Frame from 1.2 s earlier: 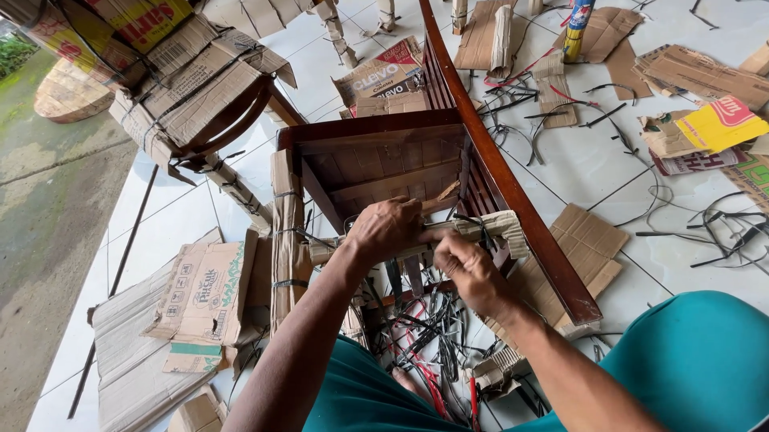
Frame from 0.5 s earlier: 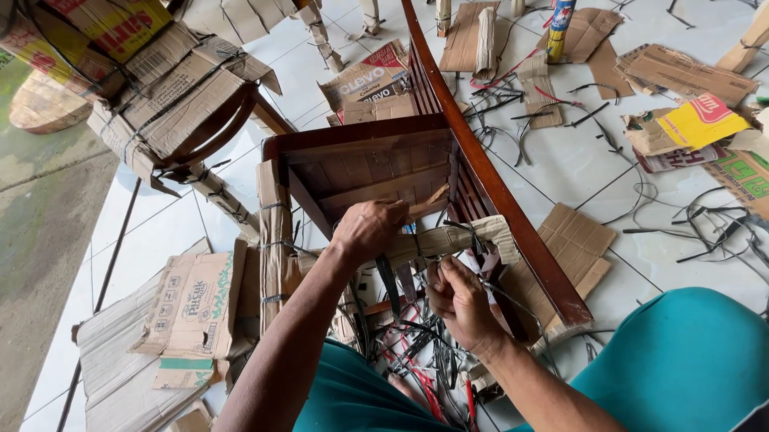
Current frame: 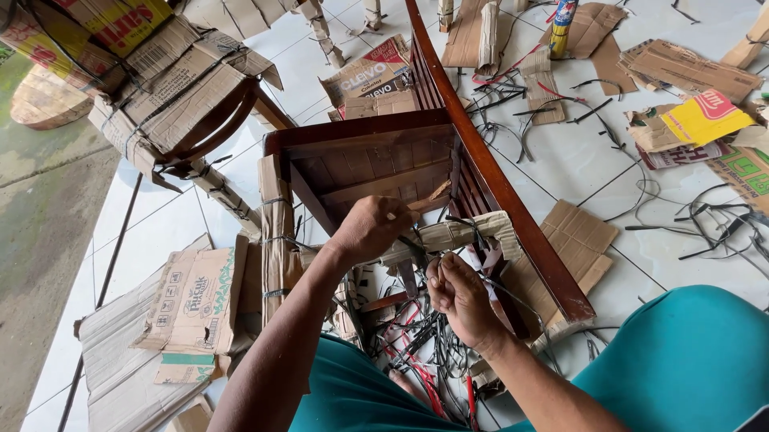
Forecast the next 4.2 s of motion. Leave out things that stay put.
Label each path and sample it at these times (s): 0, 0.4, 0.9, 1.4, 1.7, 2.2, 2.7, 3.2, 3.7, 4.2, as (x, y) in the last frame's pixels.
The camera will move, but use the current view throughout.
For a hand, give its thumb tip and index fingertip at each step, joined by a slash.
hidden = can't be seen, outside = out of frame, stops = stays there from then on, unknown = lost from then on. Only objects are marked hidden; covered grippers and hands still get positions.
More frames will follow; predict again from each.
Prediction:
black rubber strap: (416, 253) (419, 253) (423, 249) (421, 254) (417, 238) (416, 225) (417, 233) (422, 230) (422, 219) (424, 218)
left hand: (414, 220)/(407, 232) (419, 225)/(436, 228) (419, 241)/(440, 236) (435, 244)/(437, 228) (430, 217)/(435, 214) (422, 206)/(427, 212) (425, 214)/(431, 214) (430, 214)/(437, 225) (436, 200)/(430, 221) (413, 193)/(414, 221)
right hand: (443, 261)/(446, 279) (445, 261)/(446, 277) (461, 256)/(460, 270) (464, 251)/(462, 266) (466, 249)/(462, 264) (462, 253)/(458, 268) (458, 251)/(455, 265) (456, 227)/(454, 241) (431, 262)/(433, 278) (453, 258)/(451, 268)

